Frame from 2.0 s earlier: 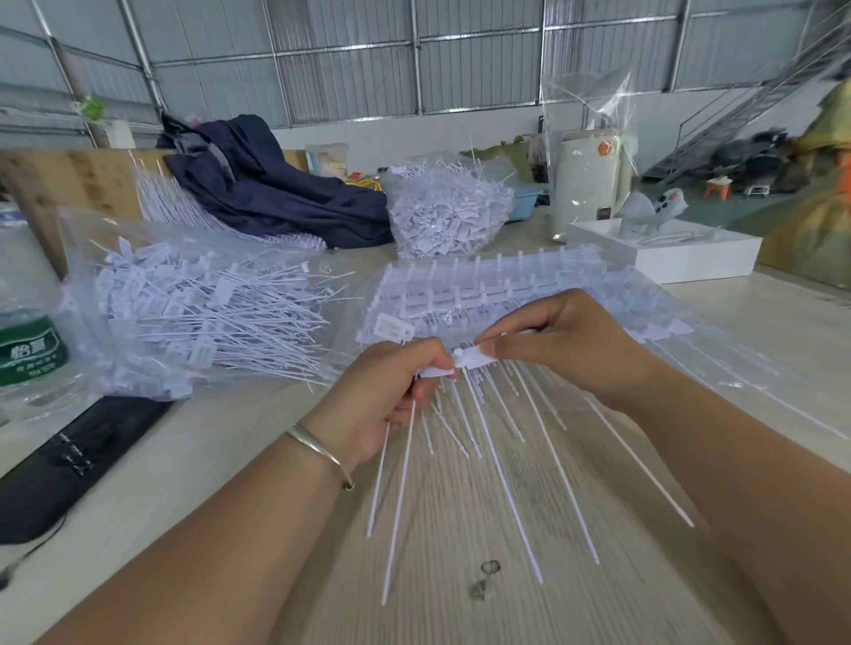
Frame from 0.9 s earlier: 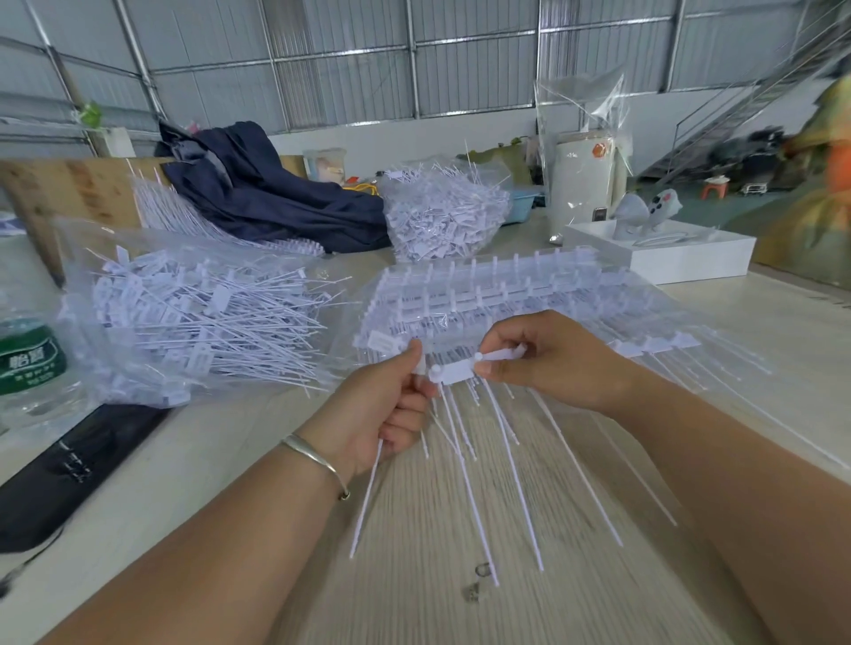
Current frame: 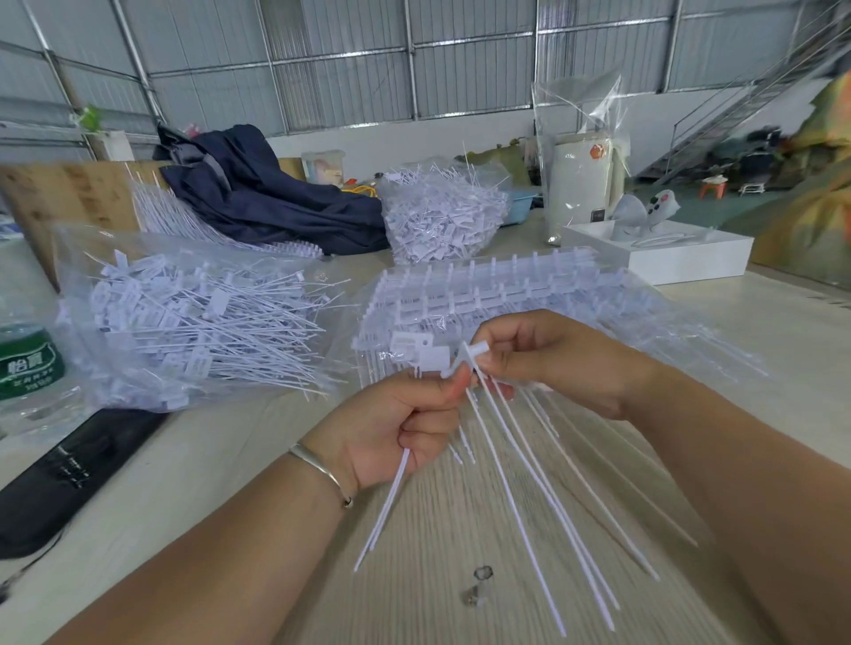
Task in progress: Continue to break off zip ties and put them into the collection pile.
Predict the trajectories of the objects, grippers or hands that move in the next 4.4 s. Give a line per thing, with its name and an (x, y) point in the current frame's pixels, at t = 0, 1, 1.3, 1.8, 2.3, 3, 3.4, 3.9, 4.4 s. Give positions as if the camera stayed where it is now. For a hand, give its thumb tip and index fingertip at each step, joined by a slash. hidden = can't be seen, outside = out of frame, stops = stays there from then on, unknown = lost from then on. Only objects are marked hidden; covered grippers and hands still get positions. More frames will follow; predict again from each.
strip of joined white zip ties: (529, 396) (531, 392) (524, 409) (527, 401) (519, 384) (521, 398) (520, 384) stops
bunch of separated white zip ties: (414, 406) (389, 384) (424, 400) (433, 396) (398, 383) (399, 392) (399, 385) (425, 380) (398, 388)
left hand: (482, 378)/(476, 382) (457, 383)/(428, 397) (456, 405)/(432, 411) (439, 371)/(422, 385) (453, 366)/(438, 370) (451, 346)/(439, 368) (448, 354)/(435, 360) (471, 336)/(478, 352) (453, 368)/(447, 368)
right hand: (475, 358)/(479, 376) (476, 361)/(464, 353) (472, 390)/(461, 391) (470, 370)/(462, 371) (481, 346)/(480, 355) (464, 345)/(446, 346) (473, 342)/(499, 359) (464, 338)/(485, 363) (482, 340)/(482, 332)

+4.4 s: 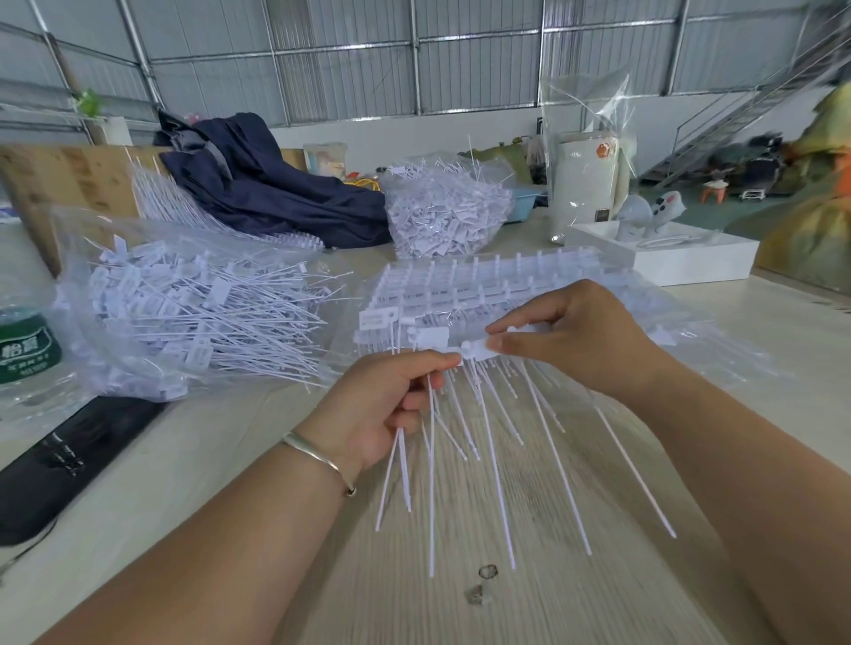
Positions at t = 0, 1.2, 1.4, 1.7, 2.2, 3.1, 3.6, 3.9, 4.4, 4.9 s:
strip of joined white zip ties: (521, 383) (541, 401) (534, 402) (555, 384) (514, 400) (516, 398) (531, 378) (525, 379) (508, 381) (542, 385)
bunch of separated white zip ties: (402, 383) (430, 374) (430, 379) (400, 365) (390, 376) (395, 374) (429, 371) (424, 372) (406, 365) (408, 375)
left hand: (459, 363)/(452, 364) (478, 389)/(455, 396) (468, 382)/(445, 393) (430, 354)/(422, 366) (434, 344)/(419, 375) (461, 365)/(443, 371) (482, 349)/(489, 361) (476, 349)/(491, 357) (465, 341)/(456, 352) (479, 366)/(453, 365)
right hand: (489, 336)/(489, 328) (503, 375)/(503, 374) (493, 374)/(494, 379) (514, 331)/(515, 338) (488, 364)/(478, 368) (495, 356)/(508, 364) (482, 311)/(492, 345) (486, 311)/(513, 339) (477, 325)/(512, 344) (500, 355)/(491, 347)

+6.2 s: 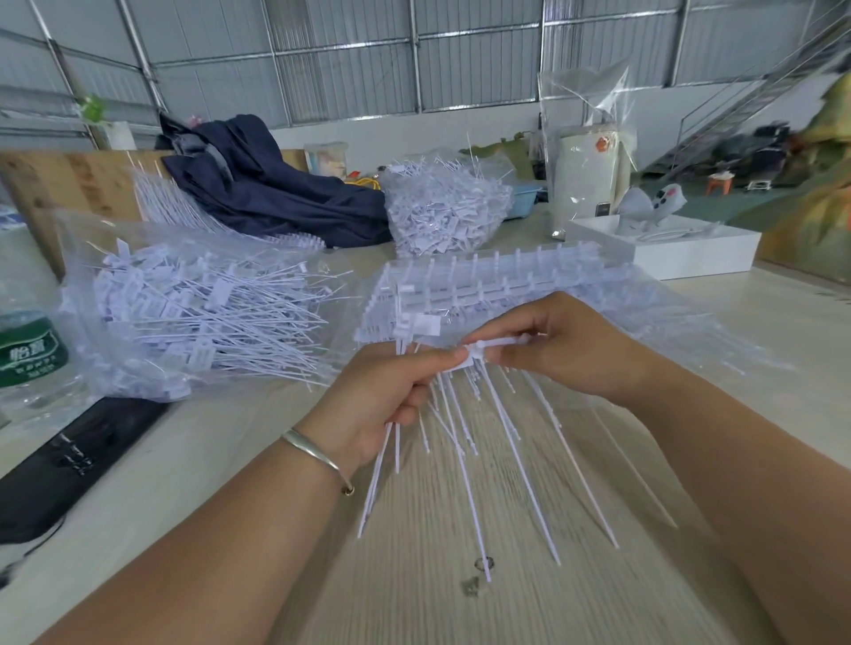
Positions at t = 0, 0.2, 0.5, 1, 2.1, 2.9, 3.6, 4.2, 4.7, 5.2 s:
strip of joined white zip ties: (512, 388) (517, 382) (516, 381) (515, 383) (510, 386) (563, 417) (502, 395) (498, 381) stops
bunch of separated white zip ties: (402, 372) (394, 369) (393, 366) (425, 373) (411, 370) (443, 401) (404, 382) (394, 374) (426, 366) (407, 353)
left hand: (471, 353)/(451, 363) (452, 332)/(425, 347) (445, 331)/(419, 355) (469, 341)/(454, 353) (457, 355)/(442, 367) (482, 441)/(460, 444) (428, 310)/(434, 361) (452, 349)/(424, 355) (478, 333)/(506, 352) (460, 346)/(436, 351)
right hand: (481, 350)/(464, 339) (489, 337)/(480, 335) (491, 340)/(477, 329) (481, 340)/(480, 332) (486, 340)/(477, 337) (508, 391)/(517, 397) (471, 346)/(482, 346) (481, 329)/(498, 349) (476, 326)/(467, 351) (477, 324)/(507, 327)

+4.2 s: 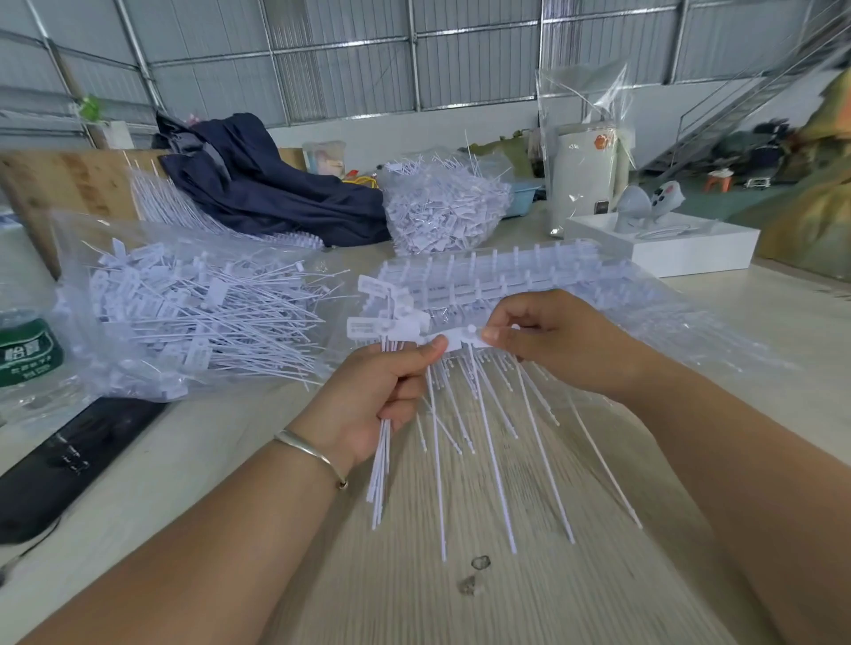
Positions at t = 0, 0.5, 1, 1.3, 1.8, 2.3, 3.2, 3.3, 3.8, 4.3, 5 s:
strip of joined white zip ties: (495, 379) (496, 377) (492, 377) (496, 378) (502, 375) (588, 369) (492, 380) (491, 376) (502, 372) (498, 404) (511, 390)
bunch of separated white zip ties: (391, 372) (422, 364) (403, 352) (410, 352) (403, 360) (415, 377) (401, 367) (401, 363) (430, 362) (424, 371) (421, 364)
left hand: (448, 348)/(420, 354) (474, 332)/(502, 351) (456, 344)/(432, 350) (467, 346)/(448, 349) (464, 334)/(456, 356) (464, 411)/(449, 408) (461, 346)/(442, 357) (457, 343)/(440, 352) (477, 334)/(468, 350) (485, 373)/(449, 363) (485, 368)/(460, 373)
right hand: (478, 327)/(494, 348) (472, 325)/(464, 349) (474, 322)/(504, 326) (469, 324)/(493, 339) (485, 322)/(472, 324) (532, 337)/(526, 348) (496, 341)/(476, 330) (499, 336)/(484, 329) (484, 331)/(479, 323) (488, 362)/(485, 364) (488, 357)/(486, 355)

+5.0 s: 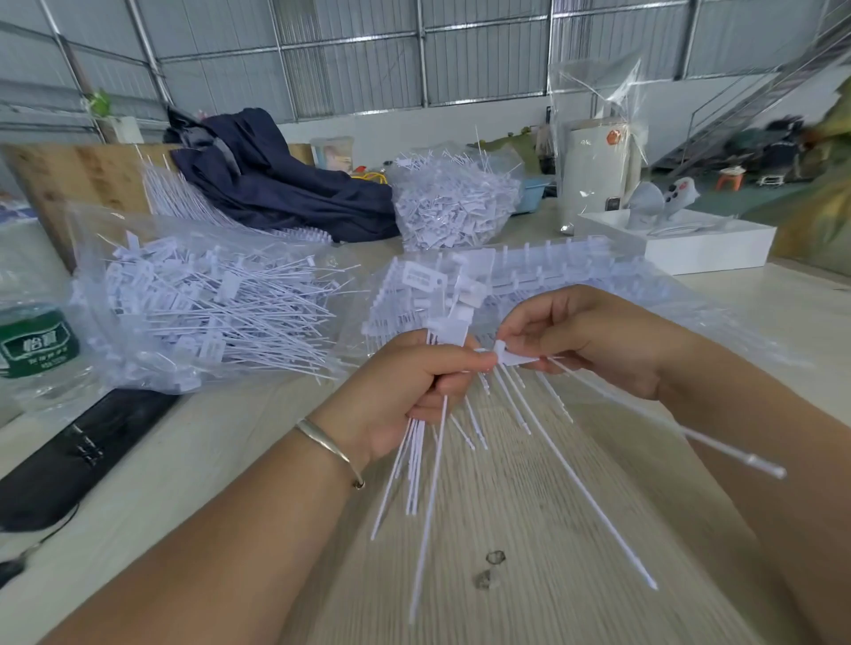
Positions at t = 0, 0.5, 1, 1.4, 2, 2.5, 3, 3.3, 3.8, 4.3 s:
strip of joined white zip ties: (525, 386) (594, 397) (527, 391) (492, 387) (495, 356) (489, 355) (498, 370) (513, 358) (559, 331) (498, 343)
bunch of separated white zip ties: (435, 359) (451, 397) (427, 371) (418, 361) (435, 349) (432, 346) (436, 357) (433, 352) (421, 346) (432, 358)
left hand: (499, 363)/(475, 368) (488, 455)/(474, 446) (476, 357)/(470, 368) (483, 346)/(469, 360) (484, 334)/(457, 344) (475, 333)/(462, 350) (478, 342)/(481, 357) (477, 343)/(471, 353) (459, 349)/(447, 351) (464, 328)/(471, 351)
right hand: (502, 352)/(500, 350) (544, 407)/(548, 413) (535, 366)/(505, 366) (513, 370)/(496, 347) (500, 319)/(485, 337) (492, 327)/(478, 335) (482, 335)/(508, 341) (490, 320)/(491, 327) (523, 306)/(543, 313) (492, 319)/(507, 329)

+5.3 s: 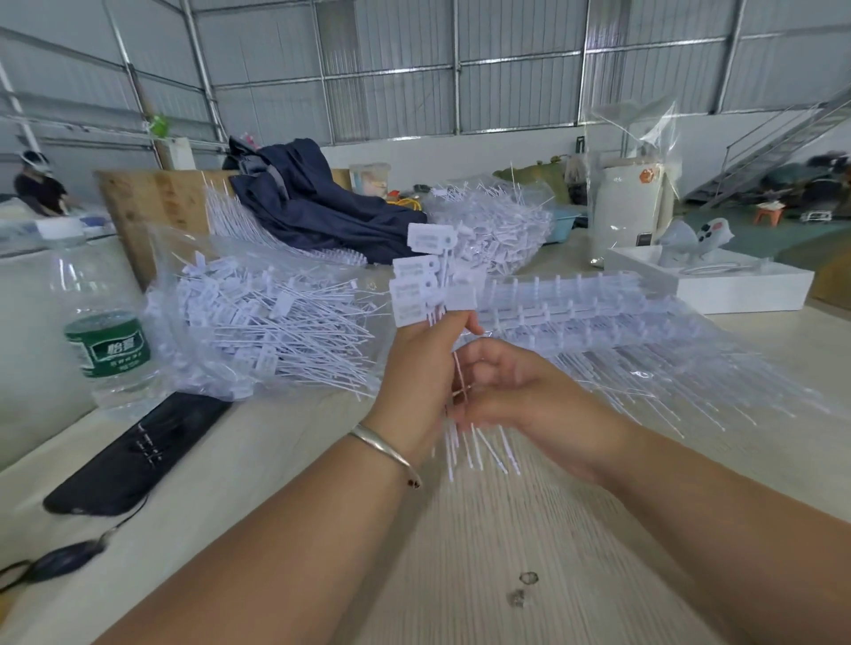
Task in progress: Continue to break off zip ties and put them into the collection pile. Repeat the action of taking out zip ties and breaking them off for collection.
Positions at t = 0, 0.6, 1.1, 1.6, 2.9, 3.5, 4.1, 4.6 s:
bunch of separated white zip ties: (439, 332) (387, 290) (280, 315) hidden hidden hidden hidden hidden
clear bag of loose zip ties: (266, 317) (266, 317) (261, 315) (280, 301) (273, 311) stops
left hand: (475, 320)/(486, 326) (379, 297)/(365, 320) (165, 300)/(182, 302) (202, 282)/(232, 262) (450, 361)/(446, 370) (441, 368)/(454, 358) (461, 380)/(439, 352) (452, 358)/(450, 346)
right hand: (454, 414)/(441, 381) (380, 292)/(389, 322) (270, 301)/(307, 317) (227, 311)/(225, 298) (548, 367)/(526, 355) (556, 379)/(557, 386) (573, 380)/(567, 397) (542, 372)/(545, 358)

